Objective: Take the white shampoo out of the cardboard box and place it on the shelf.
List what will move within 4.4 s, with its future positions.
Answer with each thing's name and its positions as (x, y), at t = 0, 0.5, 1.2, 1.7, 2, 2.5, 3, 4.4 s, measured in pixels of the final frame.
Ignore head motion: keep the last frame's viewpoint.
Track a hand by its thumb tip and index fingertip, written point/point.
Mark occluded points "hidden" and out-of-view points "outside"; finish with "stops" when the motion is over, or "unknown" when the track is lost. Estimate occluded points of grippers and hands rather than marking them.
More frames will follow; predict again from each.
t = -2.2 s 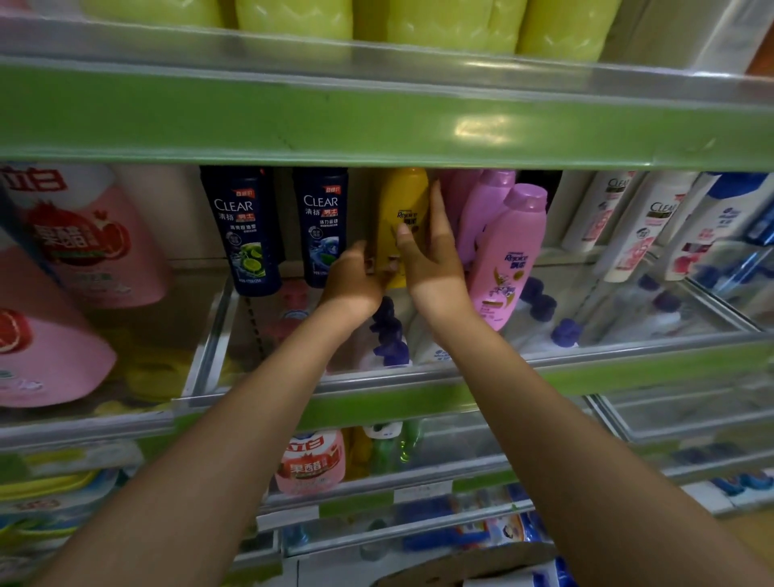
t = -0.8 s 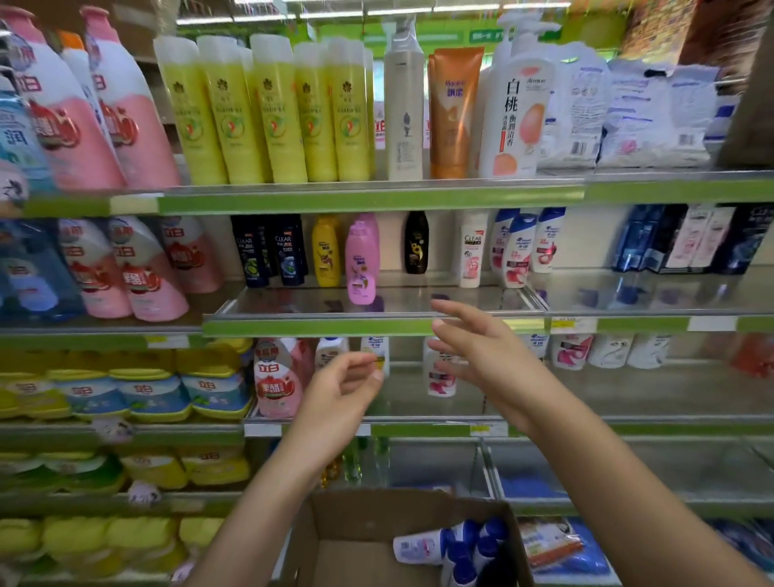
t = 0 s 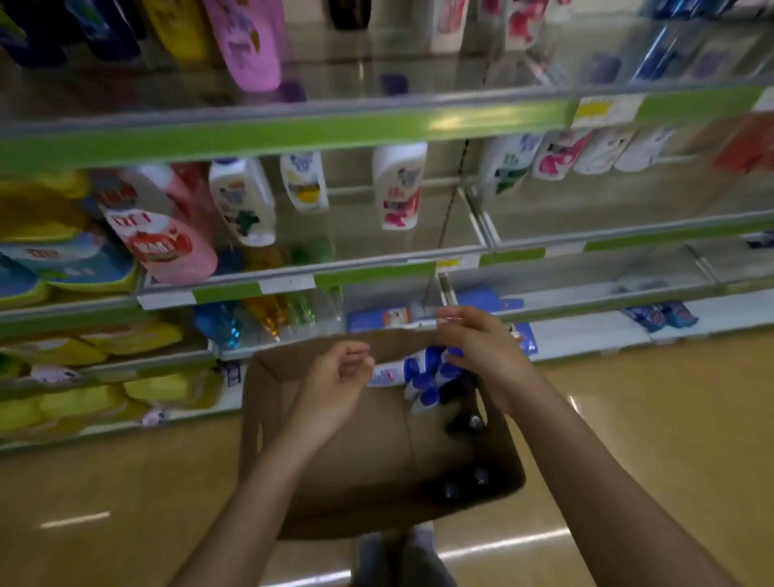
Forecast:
white shampoo bottle with blue cap: (424, 401) (424, 401) (427, 402) (424, 352) (410, 299) (425, 128) outside hidden
left hand: (373, 359)/(376, 344) (373, 402)/(375, 394) (378, 415)/(380, 409) (380, 361)/(384, 356) (370, 313)/(384, 322) (386, 184)/(407, 180) outside unknown
right hand: (440, 323)/(433, 314) (426, 385)/(429, 377) (425, 395)/(438, 391) (429, 341)/(437, 336) (432, 280)/(434, 275) (498, 26)/(484, 23) outside unknown

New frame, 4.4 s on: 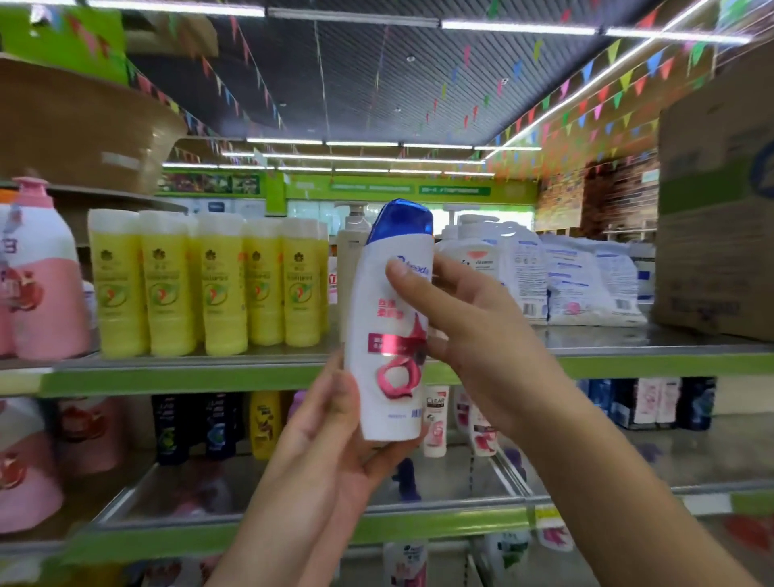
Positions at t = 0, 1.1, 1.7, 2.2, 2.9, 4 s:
white shampoo bottle with blue cap: (391, 322) (464, 415) (540, 462) (563, 472) (648, 447) (534, 413)
left hand: (348, 368)/(378, 334) (447, 473)/(464, 438) (534, 531)/(540, 483) (557, 534)/(560, 488) (654, 492)/(642, 470) (537, 435)/(528, 428)
right hand: (393, 276)/(378, 269) (494, 362)/(475, 341) (574, 403)/(555, 365) (590, 424)/(573, 395) (664, 419)/(640, 397) (543, 396)/(536, 382)

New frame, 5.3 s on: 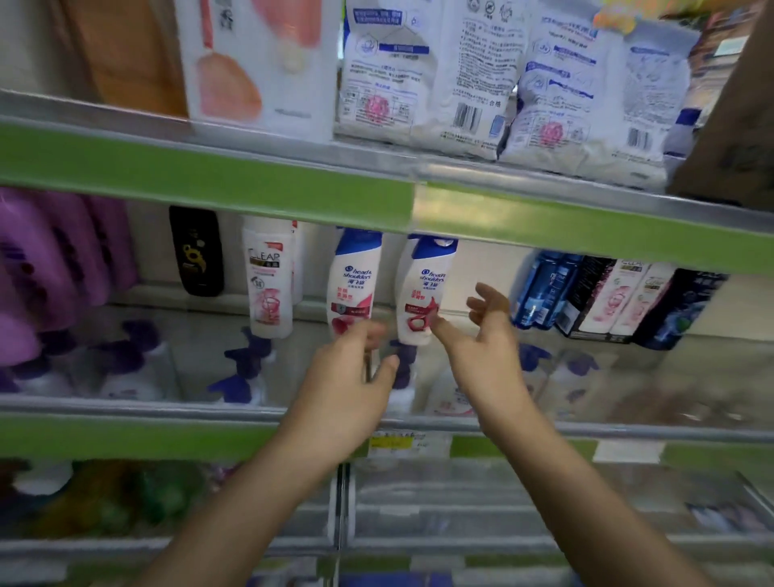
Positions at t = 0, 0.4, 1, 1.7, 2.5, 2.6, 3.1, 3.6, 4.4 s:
left hand: (400, 351)/(403, 326) (191, 538)/(195, 530) outside outside outside outside outside outside outside
right hand: (430, 312)/(470, 281) (233, 460)/(267, 416) outside outside outside outside outside outside outside

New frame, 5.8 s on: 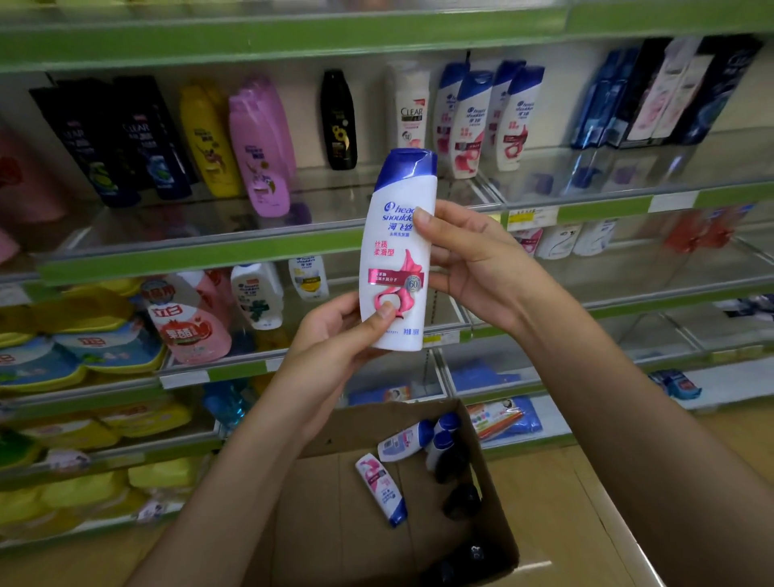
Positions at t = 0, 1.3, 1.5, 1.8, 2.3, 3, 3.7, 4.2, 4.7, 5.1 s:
white shampoo bottle with blue cap: (398, 251) (531, 133) (520, 142) (521, 136) (515, 132) (520, 130) (530, 138) stops
left hand: (393, 313)/(397, 294) (546, 167)/(535, 151) (533, 171)/(522, 155) (530, 170)/(517, 155) (519, 167)/(510, 152) (524, 160)/(513, 147) (508, 183)/(502, 163) (368, 327)/(364, 313) (326, 467)/(326, 453) (323, 501)/(325, 495)
right hand: (415, 222)/(393, 213) (560, 117)/(547, 105) (547, 126)/(537, 110) (544, 125)/(537, 107) (538, 121)/(531, 103) (540, 120)/(535, 106) (546, 165)/(554, 145) (423, 302)/(424, 283) (396, 429)/(394, 418) (392, 489)/(400, 480)

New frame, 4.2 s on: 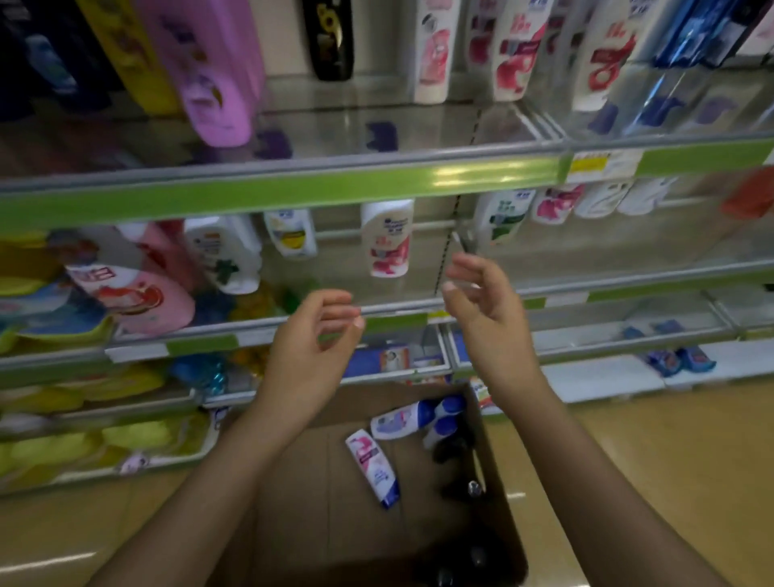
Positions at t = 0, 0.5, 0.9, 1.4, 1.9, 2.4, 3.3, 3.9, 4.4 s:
white shampoo bottle with blue cap and pink swirl: (374, 467) (374, 467) (374, 467) (372, 460) (355, 454) (319, 361) (224, 61) outside outside
left hand: (365, 318)/(359, 299) (308, 472)/(308, 455) (307, 491)/(310, 483) (307, 484)/(308, 475) (294, 463)/(297, 459) (283, 363)/(299, 361) (100, 181)/(218, 172) (6, 93)/(199, 120) (212, 173)/(327, 161)
right hand: (446, 284)/(449, 257) (395, 424)/(393, 410) (386, 474)/(395, 463) (373, 496)/(392, 463) (358, 493)/(368, 465) (362, 359)/(336, 328) outside outside unknown

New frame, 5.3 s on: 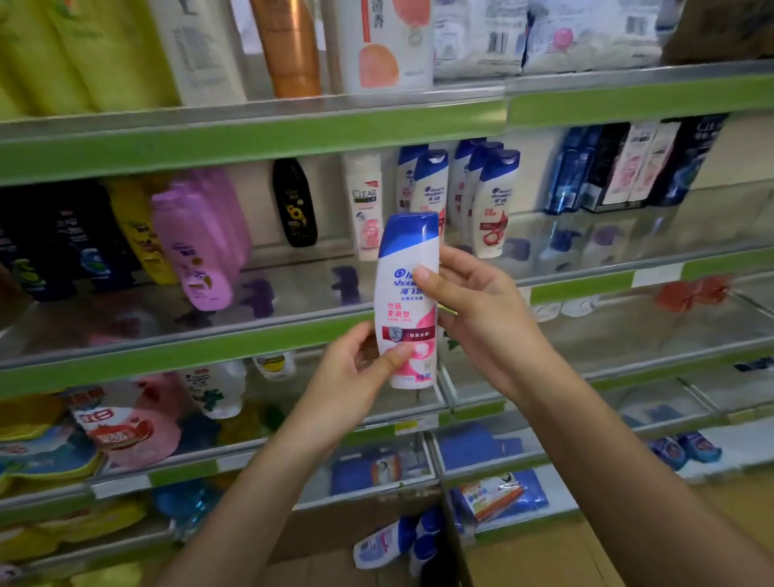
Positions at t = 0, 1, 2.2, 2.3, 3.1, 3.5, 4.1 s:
white shampoo bottle with blue cap and pink swirl: (408, 300) (434, 211) (430, 208) (431, 209) stops
left hand: (416, 347)/(413, 322) (438, 249)/(432, 232) (428, 241)/(421, 229) (428, 242)/(421, 231) (437, 243)/(427, 233) (429, 246)/(408, 235) (374, 365)/(367, 345)
right hand: (415, 275)/(407, 250) (441, 204)/(439, 185) (439, 196)/(440, 179) (438, 197)/(441, 180) (440, 198)/(443, 183) (446, 209)/(458, 190) (421, 338)/(431, 312)

